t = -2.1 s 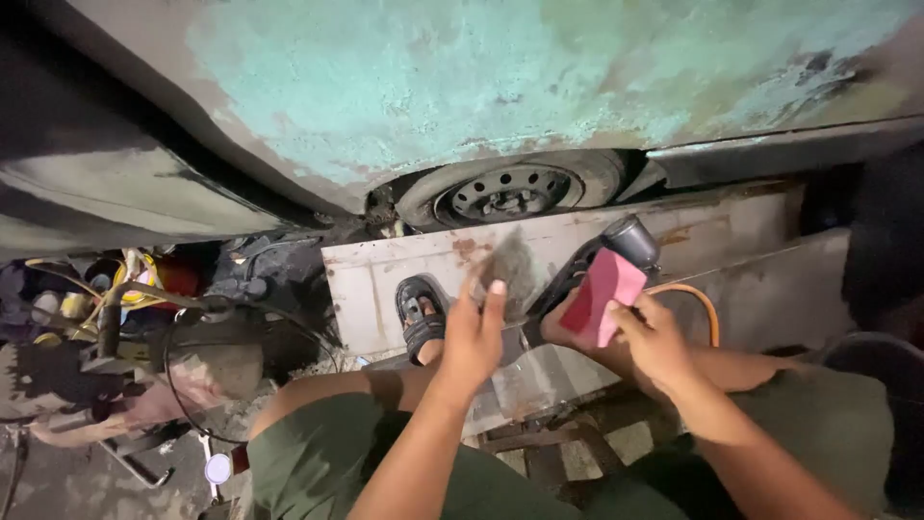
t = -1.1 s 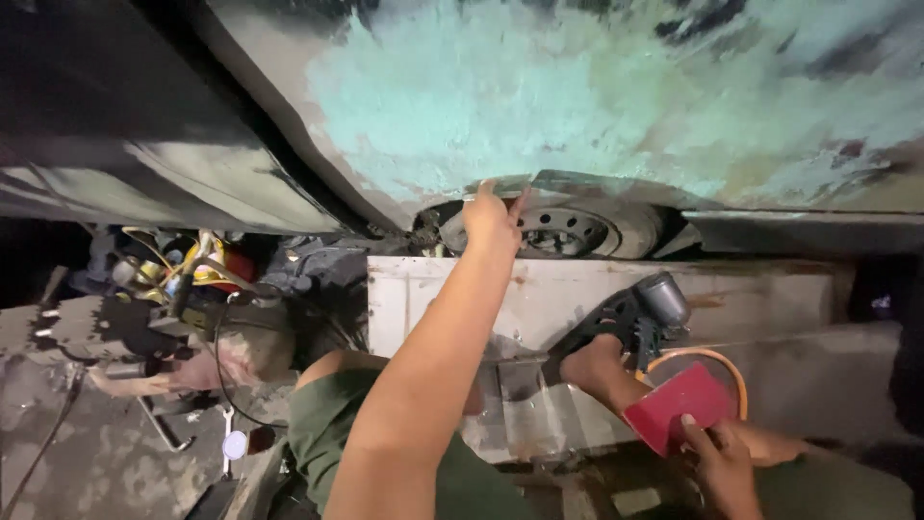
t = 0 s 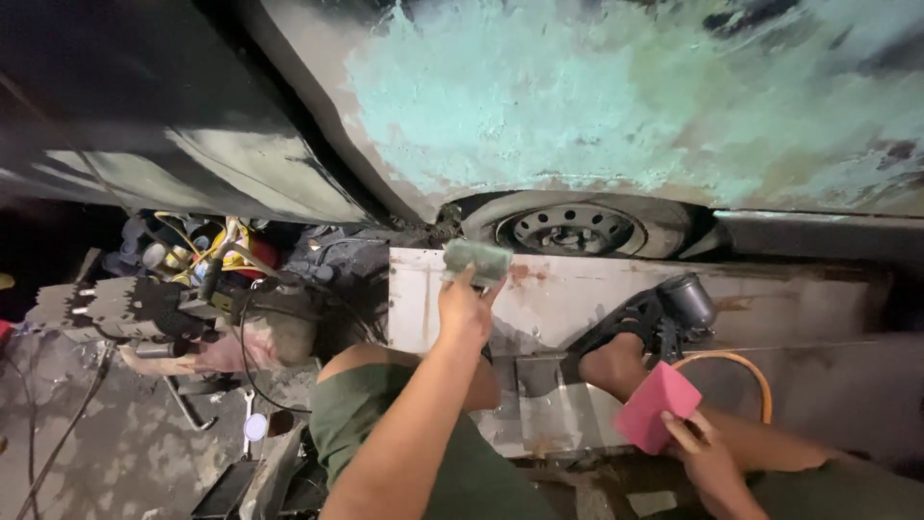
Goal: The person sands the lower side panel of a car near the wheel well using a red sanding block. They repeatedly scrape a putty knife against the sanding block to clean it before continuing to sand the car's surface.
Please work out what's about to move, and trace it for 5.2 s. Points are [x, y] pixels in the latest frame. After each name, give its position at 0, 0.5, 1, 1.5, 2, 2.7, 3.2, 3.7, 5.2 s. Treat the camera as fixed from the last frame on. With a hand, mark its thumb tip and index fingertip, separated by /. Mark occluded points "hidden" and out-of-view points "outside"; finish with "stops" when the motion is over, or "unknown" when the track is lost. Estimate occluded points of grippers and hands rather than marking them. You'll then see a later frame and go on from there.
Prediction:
metal putty knife: [478, 263] [483, 272] [475, 251] [475, 246] [475, 245] [471, 204] [484, 131] [516, 158] [565, 320]
flat red sanding block: [658, 407] [615, 392] [544, 205] [515, 135] [512, 134] [581, 225] [675, 371] [669, 369] [628, 354]
left hand: [468, 269]/[462, 269] [476, 278]/[467, 275] [470, 260]/[461, 259] [470, 255]/[463, 250] [469, 257]/[463, 250] [463, 200]/[457, 201] [483, 184]/[480, 126] [519, 194]/[512, 154] [539, 323]/[551, 315]
right hand: [659, 429]/[662, 407] [623, 395]/[618, 396] [553, 217]/[564, 215] [538, 148]/[539, 143] [539, 149]/[535, 141] [585, 239]/[596, 242] [682, 377]/[683, 363] [679, 375]/[676, 370] [632, 356]/[640, 340]

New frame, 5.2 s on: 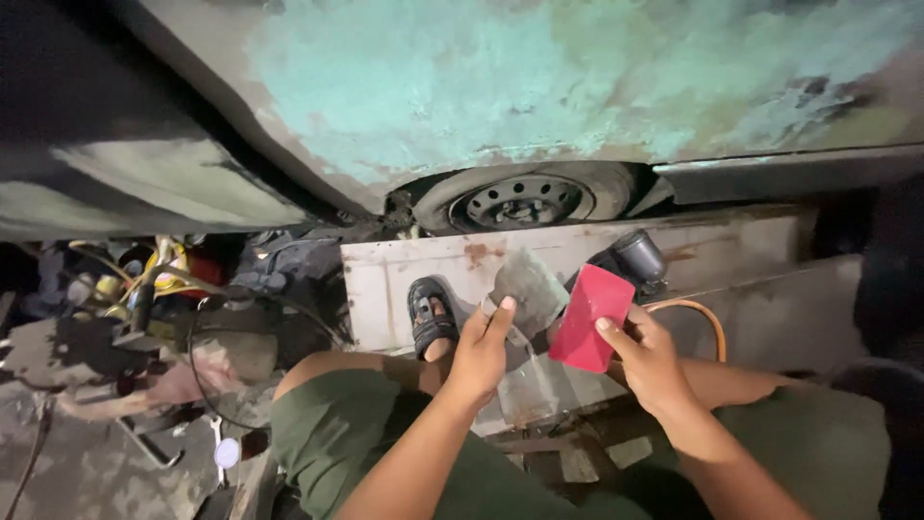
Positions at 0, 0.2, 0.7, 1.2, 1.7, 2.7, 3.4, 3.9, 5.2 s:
metal putty knife: [527, 295] [518, 293] [540, 304] [550, 326] [546, 352] [562, 345] [561, 332] [570, 371] [599, 337]
flat red sanding block: [592, 318] [585, 319] [583, 321] [605, 320] [607, 333] [614, 357] [625, 352] [644, 314] [630, 341]
left hand: [502, 301]/[512, 291] [499, 296]/[511, 288] [531, 326]/[524, 312] [549, 342]/[544, 340] [531, 329]/[526, 328] [552, 341]/[539, 335] [525, 324]/[523, 321] [573, 344]/[565, 340] [580, 379]/[616, 339]
right hand: [597, 320]/[602, 303] [590, 319]/[592, 303] [586, 319]/[584, 304] [611, 325]/[610, 310] [618, 343]/[625, 339] [614, 354]/[616, 346] [616, 347]/[625, 329] [640, 319]/[648, 307] [630, 332]/[631, 323]

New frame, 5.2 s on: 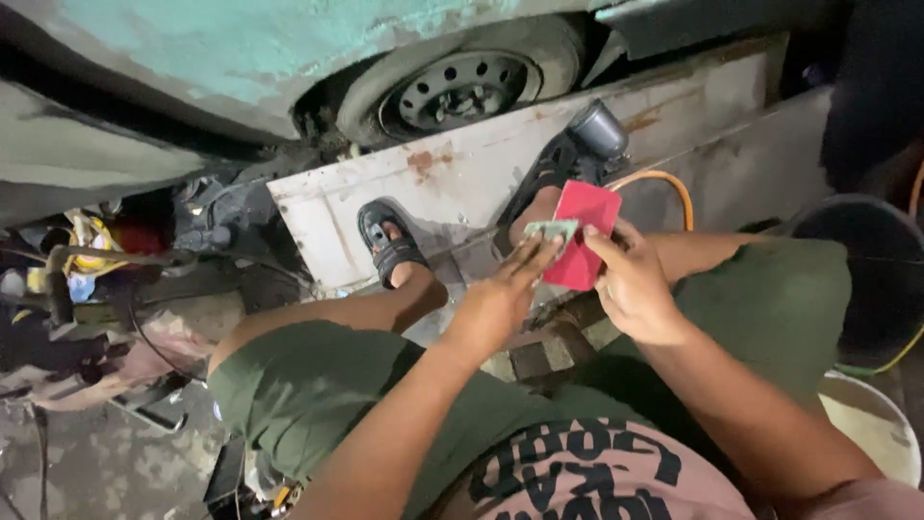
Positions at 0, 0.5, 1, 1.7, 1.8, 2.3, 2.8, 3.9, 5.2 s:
metal putty knife: [546, 237] [531, 250] [548, 287] [480, 227] [502, 242] [492, 253] [499, 275] [470, 237] [467, 225]
flat red sanding block: [582, 234] [679, 183] [598, 215] [630, 278] [635, 258] [584, 258] [578, 233] [597, 253] [607, 262]
left hand: [532, 285]/[563, 236] [504, 274]/[556, 258] [544, 321]/[560, 303] [462, 240]/[461, 218] [464, 245]/[460, 239] [460, 235]/[471, 240] [513, 271]/[521, 239] [442, 236]/[450, 233] [439, 245]/[434, 232]
right hand: [579, 225]/[581, 214] [695, 189]/[693, 175] [599, 213]/[587, 169] [647, 278]/[666, 218] [638, 251]/[641, 222] [608, 258]/[581, 255] [584, 221]/[597, 205] [616, 260]/[599, 245] [610, 256]/[616, 244]

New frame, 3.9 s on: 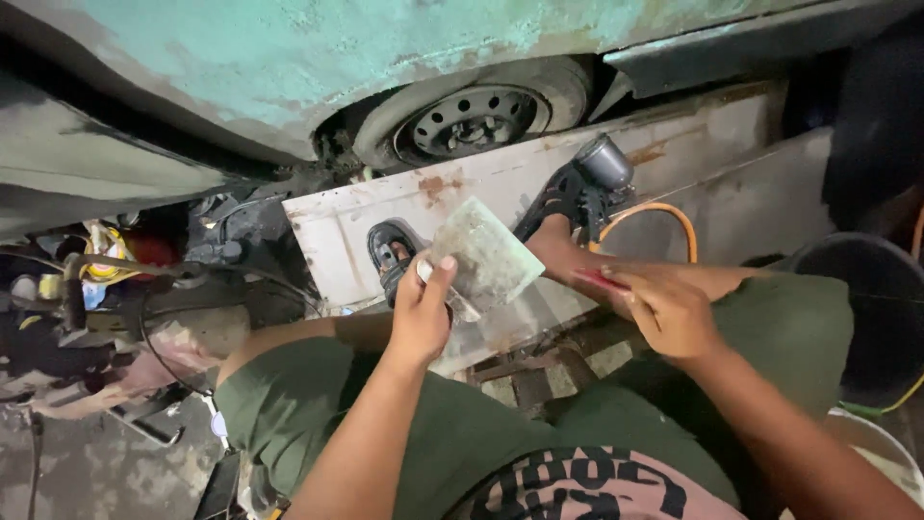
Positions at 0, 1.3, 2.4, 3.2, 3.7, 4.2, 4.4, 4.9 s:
metal putty knife: [481, 260] [477, 249] [459, 239] [453, 232] [368, 209] [400, 186] stops
flat red sanding block: [603, 282] [612, 291] [591, 278] [580, 266] [588, 194] [544, 47] [551, 35] [553, 66]
left hand: [454, 258]/[462, 256] [450, 266]/[445, 254] [446, 248]/[453, 248] [410, 226]/[418, 231] [338, 226]/[356, 226] [375, 209]/[384, 210] stops
right hand: [621, 289]/[606, 274] [616, 285]/[622, 274] [591, 271]/[595, 254] [599, 285]/[595, 279] [592, 191]/[597, 186] [548, 36]/[561, 39] [582, 35]/[568, 29] [554, 60]/[564, 60]

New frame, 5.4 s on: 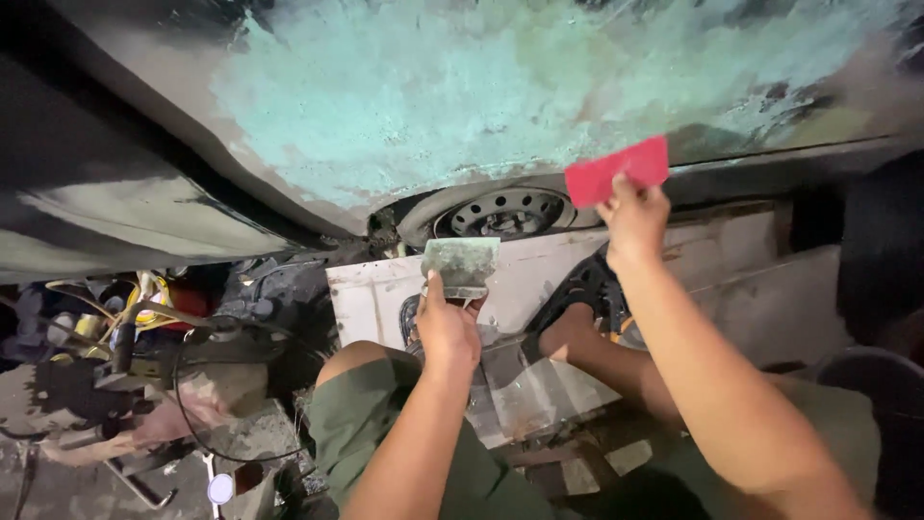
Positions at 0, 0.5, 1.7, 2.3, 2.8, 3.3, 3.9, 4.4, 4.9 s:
metal putty knife: [461, 266] [445, 263] [494, 286] [545, 342] [524, 341] [529, 341] [534, 328] [533, 344] [542, 371]
flat red sanding block: [616, 172] [558, 164] [625, 302] [614, 358] [577, 360] [579, 365] [603, 366] [631, 369] [624, 354]
left hand: [433, 285]/[438, 283] [426, 289]/[433, 290] [482, 286]/[471, 277] [520, 338]/[523, 341] [494, 330]/[505, 352] [509, 339]/[514, 355] [500, 323]/[507, 331] [494, 328]/[482, 339] [530, 359]/[530, 363]
right hand: [620, 179]/[632, 172] [551, 174]/[560, 166] [631, 300]/[634, 287] [621, 366]/[628, 318] [588, 356]/[598, 305] [588, 360]/[599, 308] [617, 362]/[635, 312] [619, 366]/[636, 324] [631, 356]/[631, 319]

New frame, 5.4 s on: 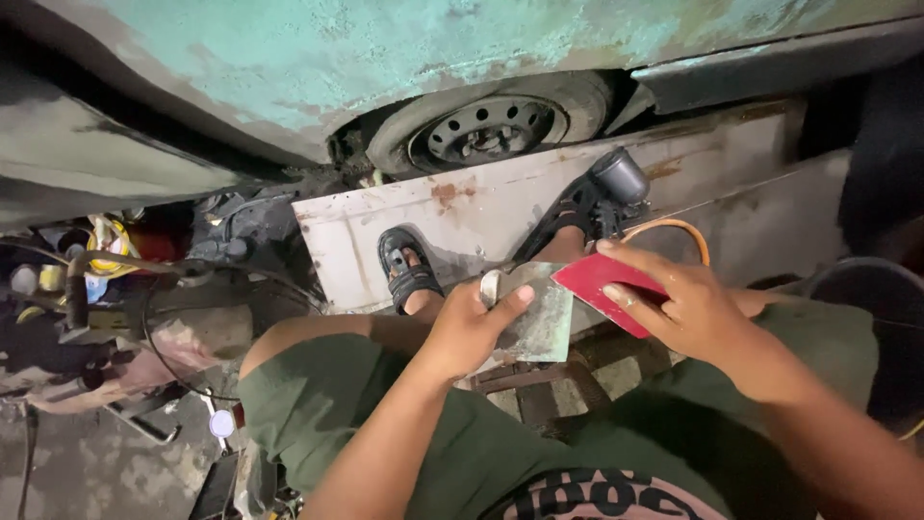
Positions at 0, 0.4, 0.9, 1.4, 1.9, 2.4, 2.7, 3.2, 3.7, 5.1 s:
metal putty knife: [530, 312] [531, 303] [522, 279] [534, 290] [511, 277] [482, 258] [493, 263] [489, 258] [507, 269] [469, 253]
flat red sanding block: [609, 292] [607, 313] [607, 326] [620, 295] [595, 315] [614, 314] [599, 304] [548, 337] [608, 296] [570, 300]
left hand: [519, 298]/[520, 300] [518, 290]/[519, 305] [508, 265]/[492, 311] [518, 282]/[506, 319] [495, 267]/[485, 312] [457, 259]/[440, 306] [467, 258]/[459, 304] [464, 258]/[480, 278] [490, 260]/[470, 261] [436, 251]/[452, 295]
right hand: [612, 295]/[602, 251] [611, 316]/[603, 272] [615, 333]/[615, 287] [617, 301]/[624, 255] [603, 319]/[601, 281] [621, 314]/[639, 259] [605, 303]/[623, 248] [554, 342]/[556, 289] [600, 285]/[620, 226] [599, 330]/[579, 307]

